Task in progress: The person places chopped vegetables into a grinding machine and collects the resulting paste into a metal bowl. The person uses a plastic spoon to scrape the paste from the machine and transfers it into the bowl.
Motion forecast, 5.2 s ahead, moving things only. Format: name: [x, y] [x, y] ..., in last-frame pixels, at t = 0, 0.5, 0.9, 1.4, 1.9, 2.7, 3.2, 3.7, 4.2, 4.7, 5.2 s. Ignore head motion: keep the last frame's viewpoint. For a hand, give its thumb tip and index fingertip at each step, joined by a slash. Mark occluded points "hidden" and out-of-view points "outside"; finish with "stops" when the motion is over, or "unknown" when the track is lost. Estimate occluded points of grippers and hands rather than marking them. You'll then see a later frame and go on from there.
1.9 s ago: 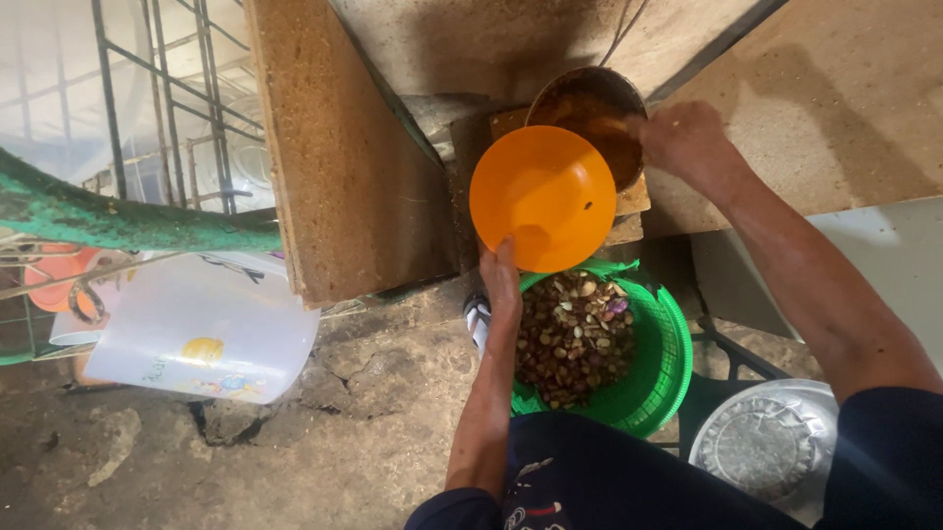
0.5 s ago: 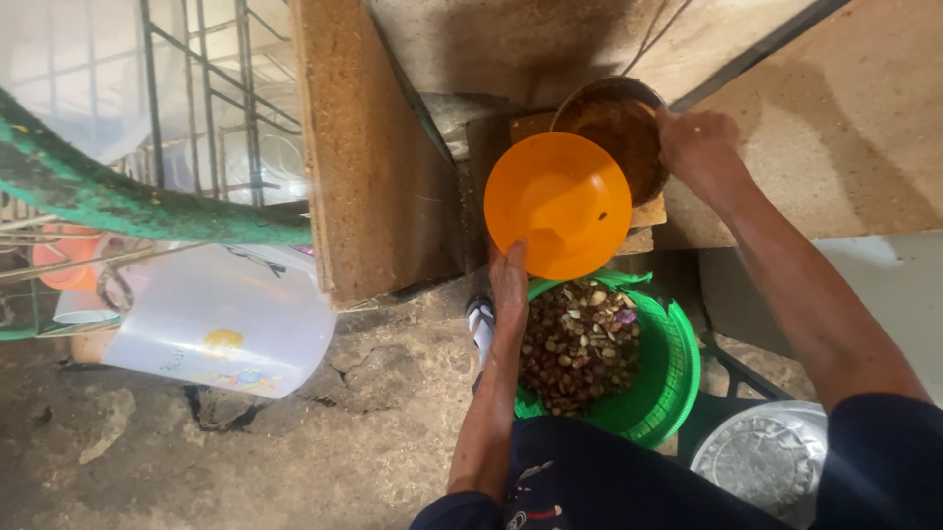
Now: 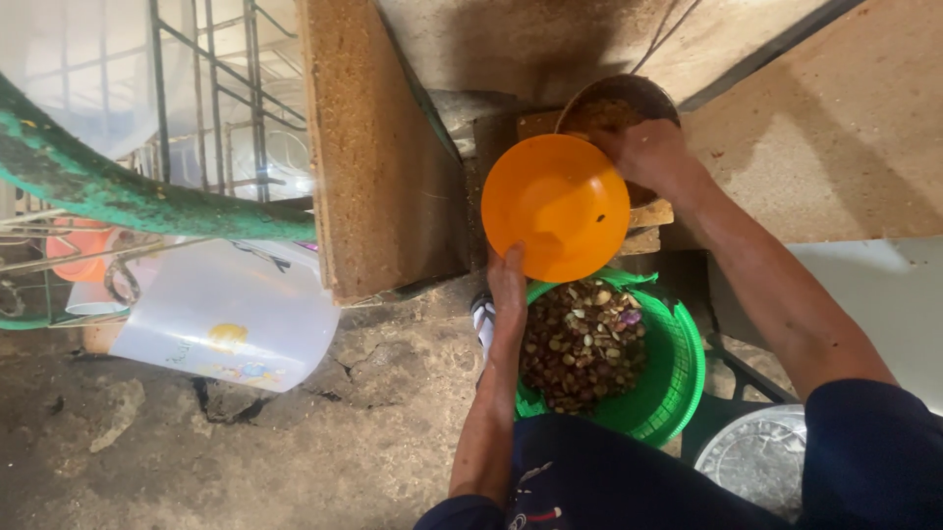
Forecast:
orange plastic bowl: [556, 208] [544, 215] [537, 216] [516, 216] [519, 213] [525, 210] [543, 214] [544, 212] [559, 220] [571, 227] [573, 227]
yellow plastic spoon: [584, 138] [607, 101] [592, 153] [606, 188] [605, 179] [610, 197] [649, 157] [622, 102] [632, 121] [607, 125] [619, 103]
left hand: [516, 243]/[505, 221] [505, 254]/[499, 227] [498, 269]/[502, 243] [482, 265]/[477, 236] [485, 261]/[476, 231] [493, 254]/[481, 230] [507, 267]/[511, 240] [508, 260]/[506, 237] [517, 255]/[519, 240] [528, 259]/[530, 245] [529, 261]/[530, 246]
right hand: [616, 149]/[598, 130] [643, 127]/[624, 95] [633, 166]/[596, 146] [653, 194]/[609, 176] [638, 187]/[612, 166] [630, 197]/[611, 179] [663, 165]/[659, 150] [664, 147]/[645, 110] [668, 158]/[654, 121] [635, 151]/[619, 115] [653, 137]/[641, 100]

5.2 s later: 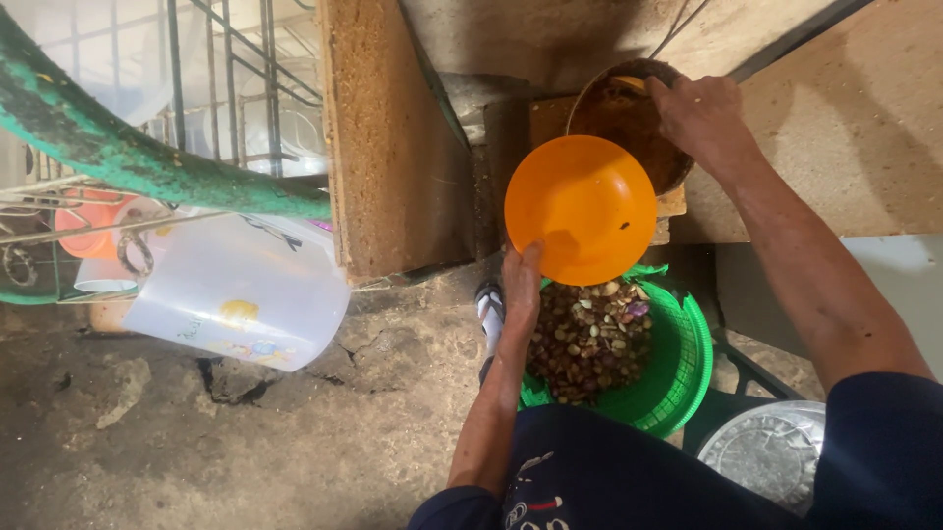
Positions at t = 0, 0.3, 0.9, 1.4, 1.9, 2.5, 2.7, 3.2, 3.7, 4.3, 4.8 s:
orange plastic bowl: [581, 209] [583, 205] [583, 206] [576, 211] [570, 212] [570, 206] [573, 208] [567, 206] [560, 205] [556, 205] [567, 214]
yellow plastic spoon: [631, 84] [644, 107] [646, 88] [590, 121] [615, 146] [655, 105] [647, 102] [646, 162] [655, 117] [637, 172] [643, 119]
left hand: [535, 242]/[536, 228] [537, 237]/[540, 222] [540, 237]/[541, 217] [532, 242]/[535, 231] [527, 243]/[524, 227] [525, 239]/[525, 221] [528, 241]/[531, 225] [526, 241]/[526, 224] [518, 241]/[521, 226] [514, 245]/[518, 233] [524, 247]/[520, 226]
right hand: [664, 119]/[654, 80] [665, 118]/[668, 117] [681, 127]/[671, 91] [625, 131]/[605, 109] [655, 157]/[619, 142] [704, 146]/[698, 132] [694, 148]/[677, 114] [677, 167]/[681, 165] [696, 139]/[684, 120] [651, 184]/[631, 163] [695, 140]/[670, 110]

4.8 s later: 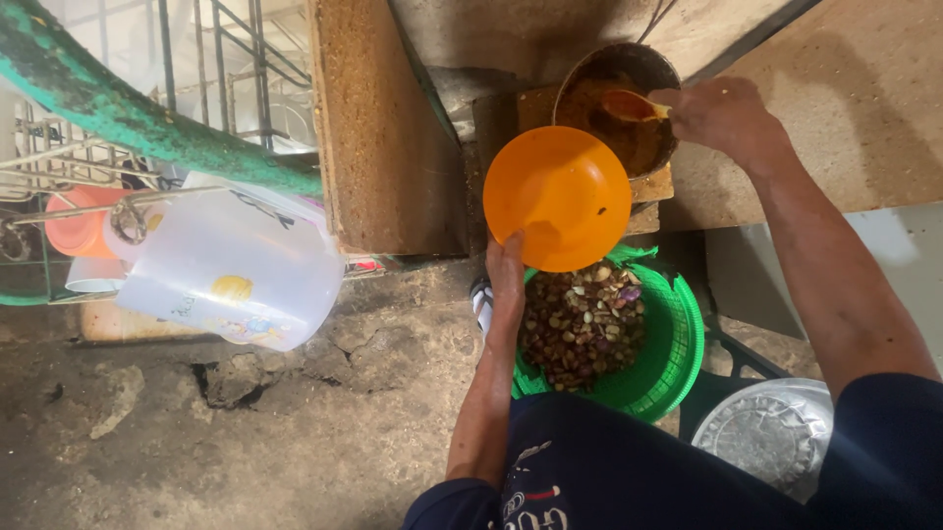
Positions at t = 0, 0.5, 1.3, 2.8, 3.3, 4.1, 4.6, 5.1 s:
orange plastic bowl: [557, 199] [555, 198] [557, 198] [574, 193] [584, 190] [571, 199] [563, 204] [570, 208]
yellow plastic spoon: [629, 106] [624, 112] [605, 138] [631, 114] [651, 73] [613, 91] [586, 99] [606, 99]
left hand: [516, 232]/[511, 213] [515, 231]/[515, 216] [516, 232]/[513, 216] [532, 224]/[523, 203] [539, 221]/[534, 197] [528, 231]/[529, 214] stops
right hand: [680, 125]/[654, 96] [666, 134]/[650, 105] [612, 160]/[612, 142] [654, 125]/[657, 128] [689, 117]/[681, 85] [647, 117]/[625, 85] [613, 97]/[589, 84] [641, 117]/[606, 97]

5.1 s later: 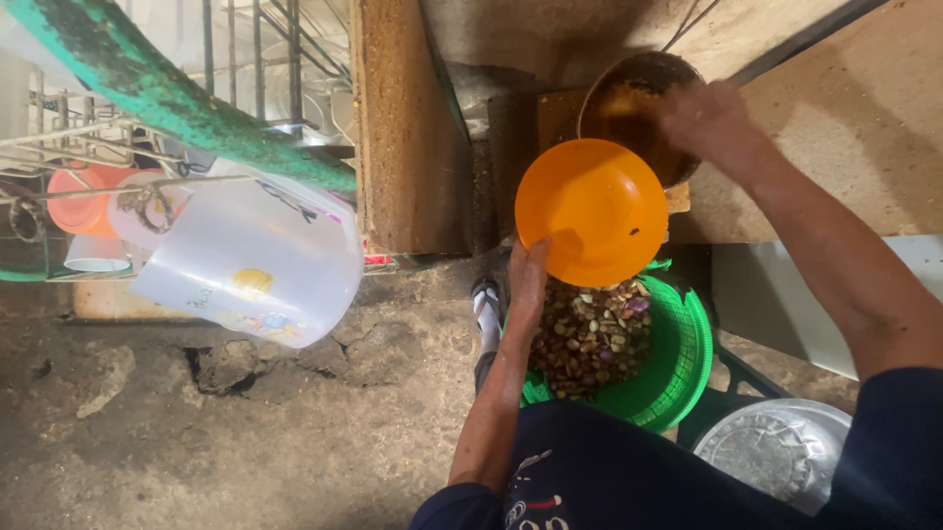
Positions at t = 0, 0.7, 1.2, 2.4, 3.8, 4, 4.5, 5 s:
yellow plastic spoon: [634, 103] [654, 156] [658, 73] [642, 170] [654, 79] [625, 105] [642, 93] [658, 101]
right hand: [668, 123]/[633, 101] [691, 166]/[692, 170] [698, 120]/[686, 82] [661, 174]/[638, 157] [680, 120]/[675, 86] [670, 125]/[653, 87] [677, 131]/[663, 90] [688, 132]/[675, 109]

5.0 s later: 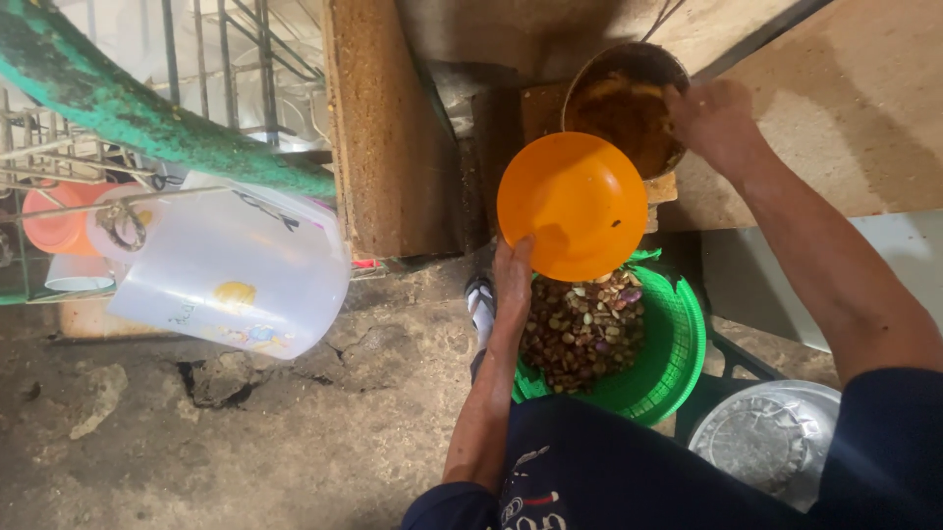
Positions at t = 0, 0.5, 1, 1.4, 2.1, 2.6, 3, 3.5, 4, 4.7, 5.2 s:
orange plastic bowl: [572, 206] [553, 193] [547, 190] [565, 190] [593, 154] [628, 158] stops
yellow plastic spoon: [645, 91] [623, 145] [609, 137] [661, 94] [683, 100] [692, 197] [639, 353] [611, 386] [605, 384] [611, 383] [618, 368]
left hand: [529, 233]/[526, 212] [514, 235]/[519, 220] [505, 245]/[504, 220] [519, 238]/[514, 212] [546, 182]/[532, 167] [539, 241]/[536, 237] [566, 288]/[572, 282] [567, 279]/[573, 265] [567, 281]/[568, 270] [563, 282]/[565, 268] [540, 247]/[543, 252]
right hand: [676, 121]/[663, 99] [639, 168]/[632, 155] [642, 159]/[630, 142] [704, 142]/[688, 125] [722, 159]/[723, 119] [728, 264]/[718, 231] [712, 408]/[668, 380] [638, 416]/[634, 401] [635, 413]/[630, 399] [639, 409]/[630, 396] [647, 396]/[637, 383]

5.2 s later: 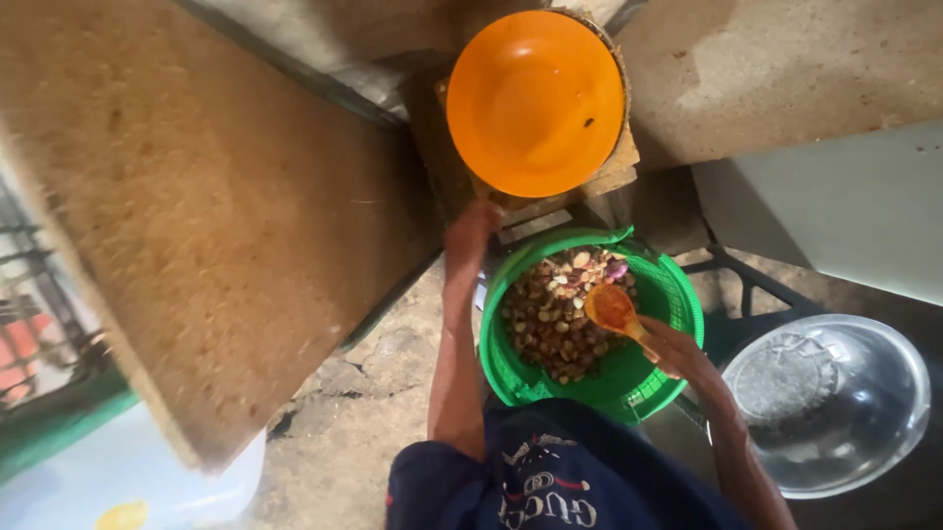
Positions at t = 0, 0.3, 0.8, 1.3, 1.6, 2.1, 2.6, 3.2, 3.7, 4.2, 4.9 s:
orange plastic bowl: [535, 103] [510, 99] outside hidden hidden hidden hidden hidden hidden hidden hidden
yellow plastic spoon: [613, 311] [616, 285] [646, 307] [723, 365] [787, 399] [884, 442] [810, 312] [674, 183] [579, 92] [612, 72] [585, 87]
large metal bowl: [819, 406] [819, 406] [819, 406] [819, 406] [819, 406] [856, 374] [675, 314] [620, 329] [645, 299] [631, 295] [633, 306]
left hand: [486, 215]/[496, 214] [455, 138]/[440, 115] outside unknown
right hand: [647, 337]/[638, 320] [652, 320]/[643, 296] [680, 356]/[658, 325] [732, 418]/[718, 398] [769, 437]/[765, 416] [865, 487]/[847, 464] [812, 356]/[801, 326] [588, 110]/[581, 92] [617, 98]/[611, 93] [659, 84]/[675, 80] [648, 121]/[634, 87]

